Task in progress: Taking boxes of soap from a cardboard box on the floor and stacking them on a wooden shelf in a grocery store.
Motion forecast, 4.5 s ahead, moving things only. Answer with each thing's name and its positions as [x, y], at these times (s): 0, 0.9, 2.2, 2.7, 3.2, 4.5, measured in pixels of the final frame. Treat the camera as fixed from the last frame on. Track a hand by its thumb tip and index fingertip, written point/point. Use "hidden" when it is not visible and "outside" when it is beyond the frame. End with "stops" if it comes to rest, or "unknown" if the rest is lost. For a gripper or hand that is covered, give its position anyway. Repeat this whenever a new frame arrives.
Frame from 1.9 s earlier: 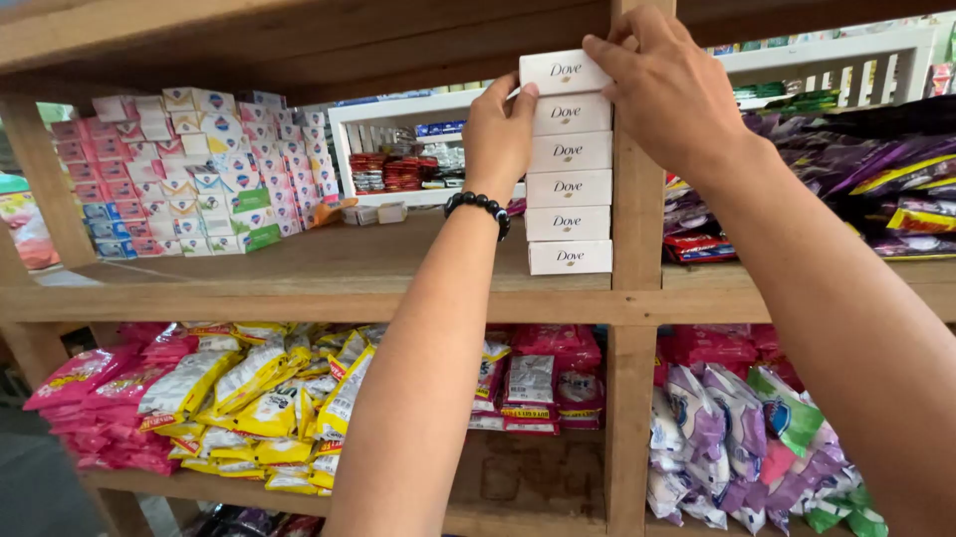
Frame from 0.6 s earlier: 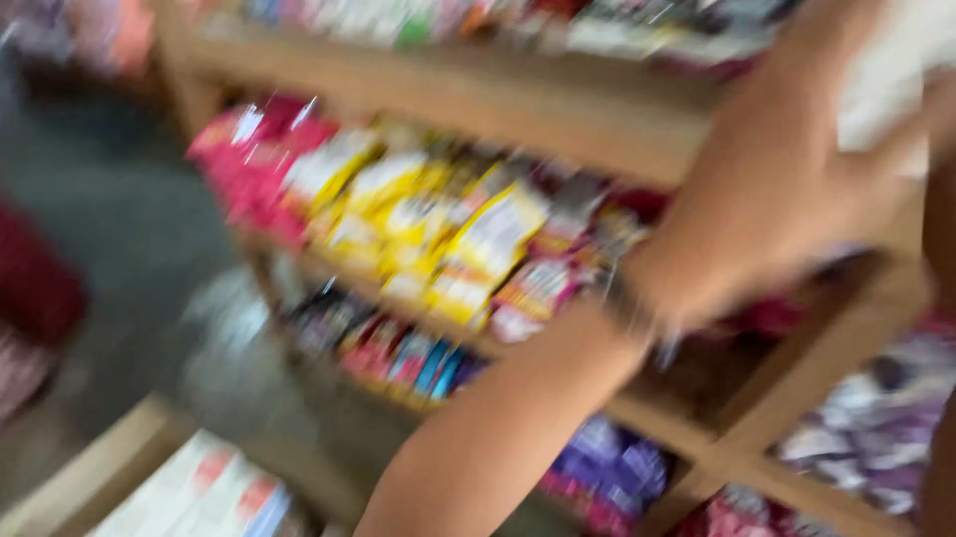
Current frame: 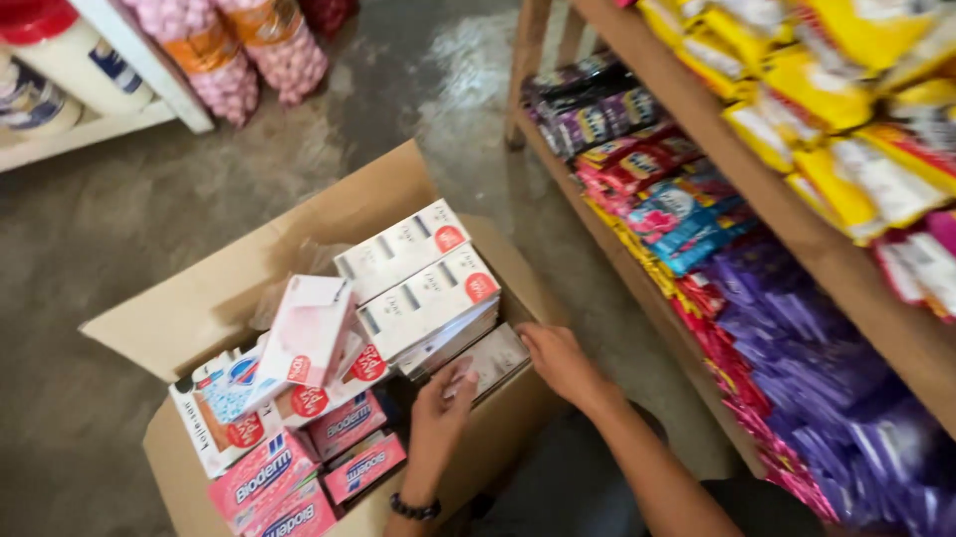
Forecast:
white and pink Dove soap multipack: [490, 359] [457, 374] [446, 351] [522, 347] [636, 365] hidden
left hand: [470, 377]/[468, 362] [436, 399]/[418, 382] [442, 378]/[415, 365] [467, 356]/[464, 332] [586, 345]/[560, 303] unknown
right hand: [526, 339]/[517, 329] [481, 354]/[484, 333] [466, 347]/[482, 320] [543, 376]/[562, 336] [665, 409]/[728, 340] unknown

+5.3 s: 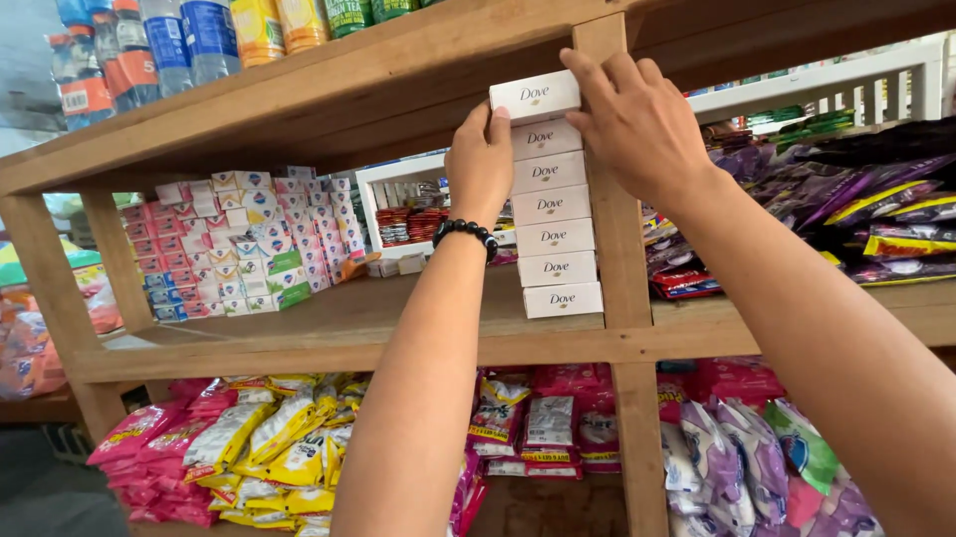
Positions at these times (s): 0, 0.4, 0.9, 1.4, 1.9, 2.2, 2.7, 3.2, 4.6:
white and pink Dove soap multipack: [535, 97] [530, 99] [529, 104] [535, 117] stops
left hand: [501, 108]/[500, 100] [498, 113]/[496, 109] [496, 116]/[497, 118] [493, 133]/[488, 130] outside outside outside outside outside
right hand: [575, 116]/[568, 56] [608, 119]/[564, 84] [604, 130]/[567, 108] [617, 136]/[592, 116] outside outside outside outside outside

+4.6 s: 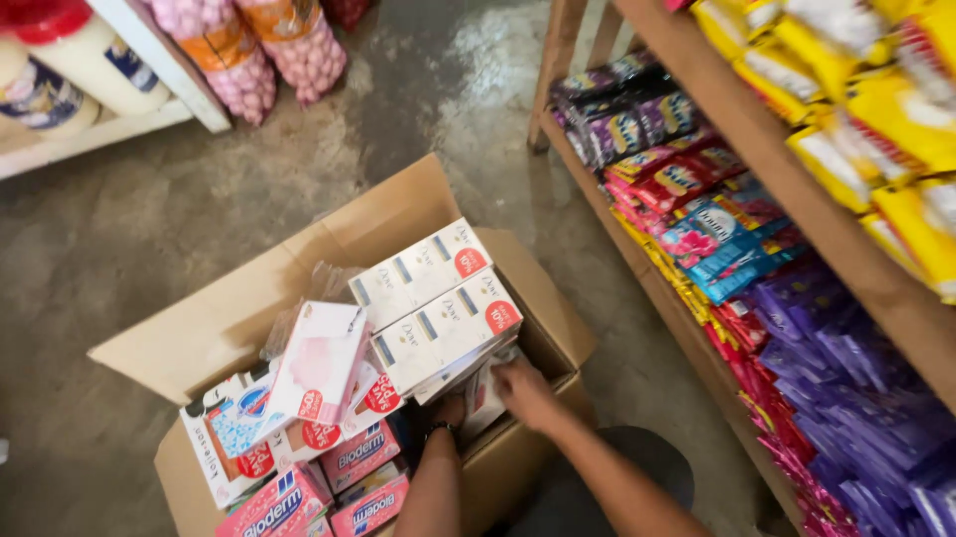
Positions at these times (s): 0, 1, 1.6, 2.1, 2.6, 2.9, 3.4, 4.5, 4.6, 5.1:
white and pink Dove soap multipack: [487, 391] [597, 440] outside hidden hidden hidden hidden hidden hidden hidden
left hand: [485, 380]/[489, 382] [548, 375]/[570, 379] [761, 446]/[776, 463] unknown
right hand: [498, 387]/[496, 375] outside/[667, 487] outside unknown

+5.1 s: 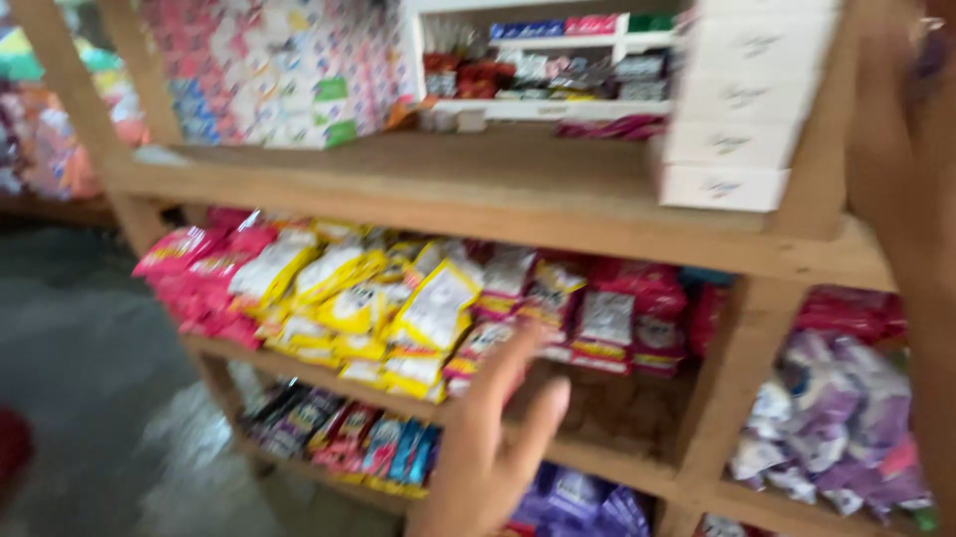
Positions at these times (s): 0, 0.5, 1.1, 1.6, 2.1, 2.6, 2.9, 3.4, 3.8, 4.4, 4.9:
white Dove soap multipack with red sticker: outside outside outside outside outside outside outside outside [486, 297] [633, 153] [659, 149]
left hand: [554, 389]/[538, 329] outside outside outside outside outside outside outside [487, 429]/[428, 331] [608, 159]/[585, 126] [635, 161]/[622, 111]
right hand: [858, 139]/[853, 124] outside outside outside outside outside outside outside [539, 373]/[546, 344] [673, 191]/[690, 136] [701, 179]/[721, 127]

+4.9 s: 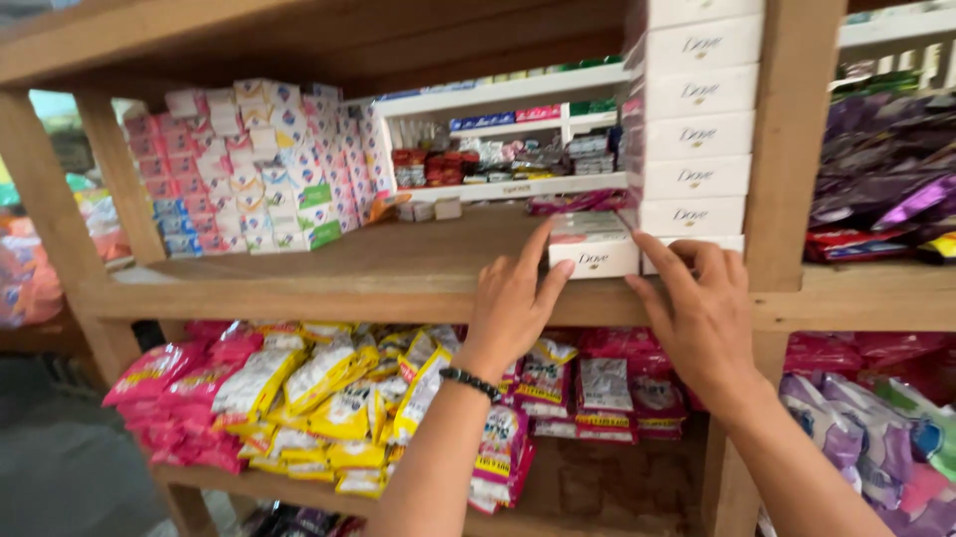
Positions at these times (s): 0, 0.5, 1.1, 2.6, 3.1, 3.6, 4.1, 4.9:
white Dove soap multipack with red sticker: [592, 251] [600, 245] [618, 251] stops
white Dove soap multipack with red sticker: hidden hidden hidden [393, 529] [609, 191] [630, 216] [636, 218] [638, 217]
left hand: [569, 267]/[549, 221] [576, 261]/[561, 223] [504, 419]/[476, 367] unknown
right hand: [634, 281]/[640, 233] [642, 272]/[644, 228] [525, 444]/[515, 427] outside [654, 269]/[640, 206] [661, 250]/[664, 181] [675, 249]/[675, 187] [704, 246]/[673, 195]

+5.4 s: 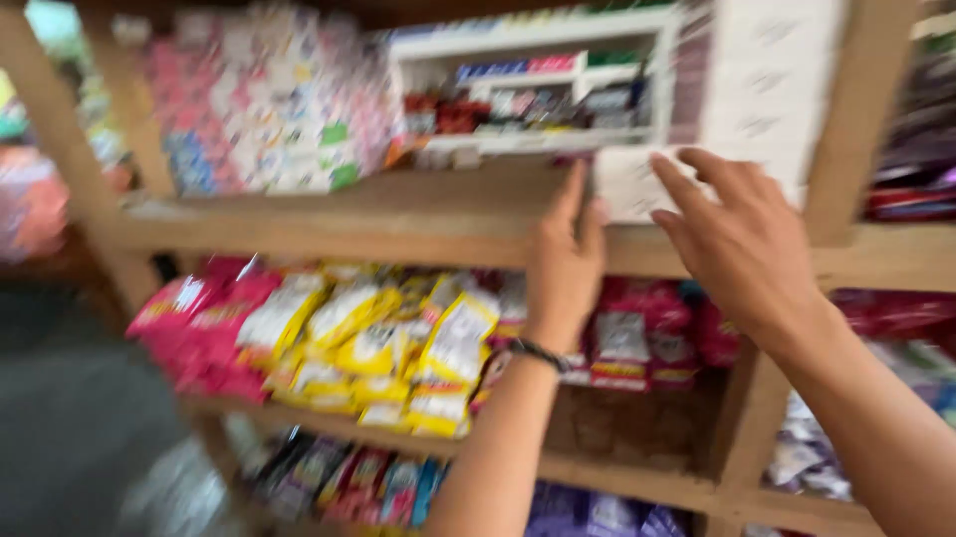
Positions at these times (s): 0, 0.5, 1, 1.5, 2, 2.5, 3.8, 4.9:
white Dove soap multipack with red sticker: hidden outside outside outside [410, 348] [623, 148] [620, 140] hidden
left hand: [601, 208]/[581, 173] outside outside outside [467, 494]/[383, 411] [580, 162]/[565, 125] [583, 146]/[575, 134] outside
right hand: [664, 224]/[650, 170] outside outside outside [519, 378]/[522, 359] [649, 162]/[668, 109] [657, 158]/[653, 125] outside

